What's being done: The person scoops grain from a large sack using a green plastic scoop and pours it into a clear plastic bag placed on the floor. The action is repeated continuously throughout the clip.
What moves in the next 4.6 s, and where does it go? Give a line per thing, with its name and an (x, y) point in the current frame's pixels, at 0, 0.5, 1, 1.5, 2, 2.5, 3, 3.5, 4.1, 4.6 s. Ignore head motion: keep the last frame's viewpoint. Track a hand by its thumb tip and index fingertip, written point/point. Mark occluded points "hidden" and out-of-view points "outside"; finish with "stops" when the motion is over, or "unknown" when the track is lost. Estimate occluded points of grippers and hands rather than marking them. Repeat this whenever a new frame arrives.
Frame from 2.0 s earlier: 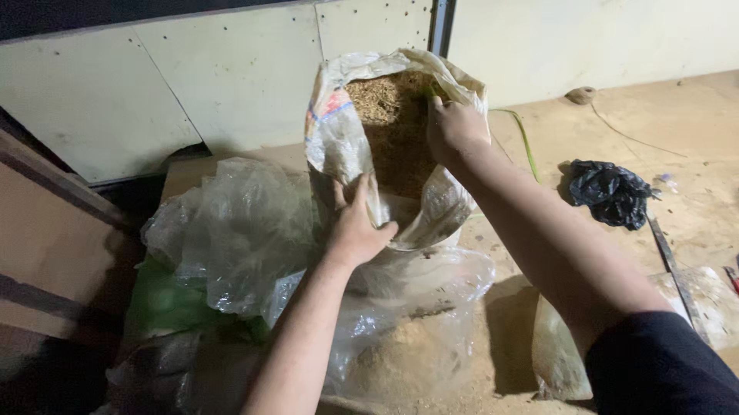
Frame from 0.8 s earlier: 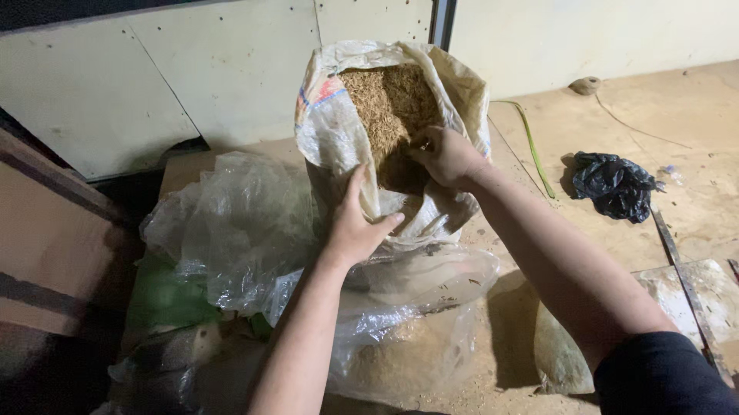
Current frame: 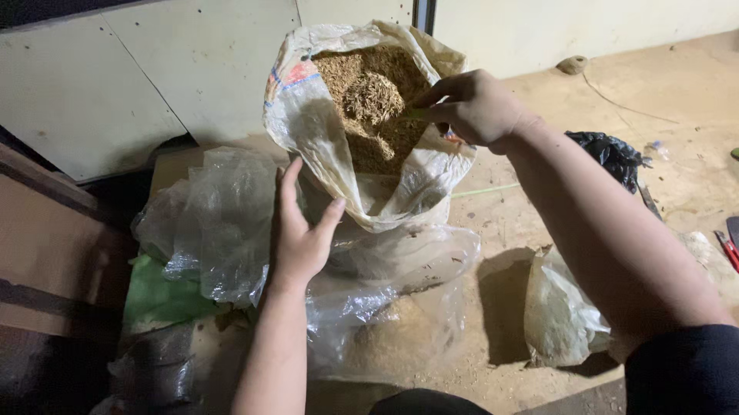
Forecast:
green plastic scoop: (395, 108) (399, 108) (419, 176) (415, 248) (414, 244) (409, 235) (420, 134) (387, 150) (395, 154) (393, 127)
left hand: (342, 201)/(299, 157) (325, 211)/(291, 171) (314, 218)/(281, 180) (303, 270)/(271, 236) (327, 286)/(302, 252) (319, 274)/(293, 240) (362, 176)/(301, 136) (363, 179)/(316, 140) (356, 181)/(312, 146) (341, 177)/(298, 142)
right hand: (418, 114)/(414, 109) (425, 115)/(422, 110) (469, 179)/(451, 175) (455, 249)/(439, 242) (440, 248)/(433, 237) (468, 246)/(445, 230) (445, 136)/(450, 143) (400, 162)/(398, 151) (405, 157)/(406, 151) (414, 134)/(413, 126)

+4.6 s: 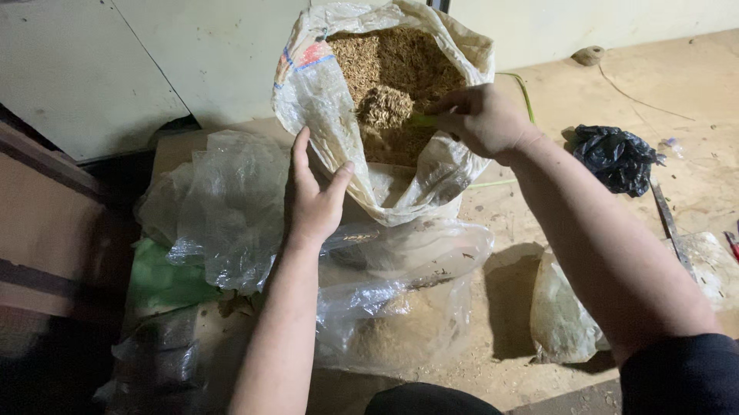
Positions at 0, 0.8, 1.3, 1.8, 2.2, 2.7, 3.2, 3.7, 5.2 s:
green plastic scoop: (406, 114) (434, 135) (440, 188) (422, 217) (420, 238) (415, 237) (387, 226) (393, 221) (396, 217)
clear plastic bag with grain: (397, 300) (397, 300) (397, 300) (380, 275) (374, 272) (374, 274) (377, 282) (377, 277) (382, 276)
left hand: (350, 166)/(306, 127) (331, 197)/(294, 162) (346, 256)/(332, 233) (360, 288)/(360, 269) (369, 300)/(367, 297) (375, 307)/(371, 299) (321, 239)/(316, 220) (319, 218)/(313, 218) (332, 234)/(336, 239)
right hand: (429, 123)/(428, 114) (480, 142)/(464, 131) (497, 192)/(482, 179) (466, 221)/(451, 211) (464, 239)/(444, 229) (461, 247)/(439, 230) (448, 238)/(412, 223) (462, 239)/(450, 228) (455, 238)/(436, 221)

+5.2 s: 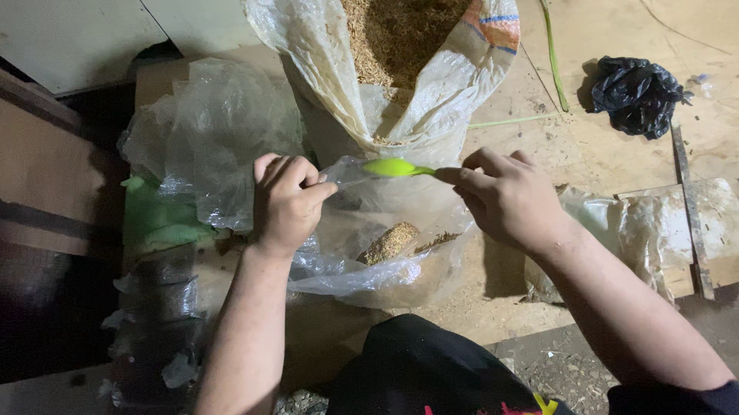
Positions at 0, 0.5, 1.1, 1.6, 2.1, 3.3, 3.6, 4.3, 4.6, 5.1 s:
green plastic scoop: (400, 168) (429, 190) (471, 199) (485, 208) (472, 181) (493, 54) (474, 51) (413, 50) (409, 72) (406, 78)
clear plastic bag with grain: (381, 233) (383, 233) (382, 239) (379, 233) (378, 231) (384, 254) stops
left hand: (329, 185)/(333, 191) (324, 179)/(328, 184) (376, 249)/(367, 214) (386, 241)/(384, 237) (395, 236)/(394, 234) (421, 174)/(393, 117) (412, 163)/(375, 106) (391, 134)/(369, 102) (388, 135)/(366, 106) (363, 108)/(352, 98)
right hand: (463, 193)/(444, 174) (496, 210)/(481, 195) (545, 227)/(531, 209) (563, 237)/(549, 217) (543, 217)/(534, 198) (517, 47)/(520, 64) (495, 61)/(502, 71) (427, 69)/(430, 70) (431, 75)/(421, 66) (419, 86)/(424, 79)

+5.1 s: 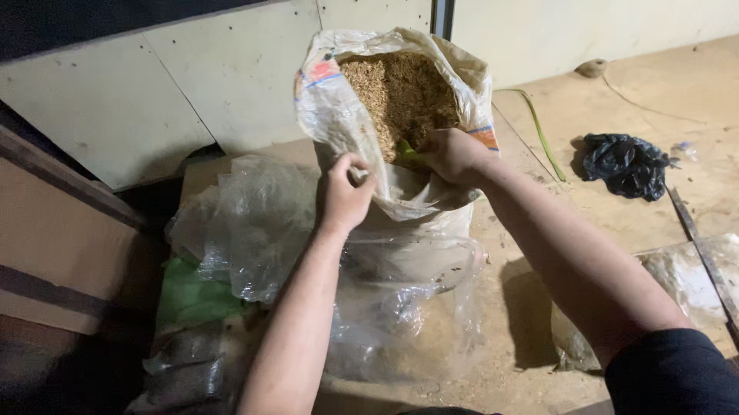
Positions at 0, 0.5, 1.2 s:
green plastic scoop: (408, 152) (409, 123) (411, 126)
left hand: (374, 177)/(364, 170) (350, 151)/(341, 131) (328, 177)/(312, 151)
right hand: (419, 157)/(422, 152) (419, 133)/(426, 129) (442, 136)/(436, 127)

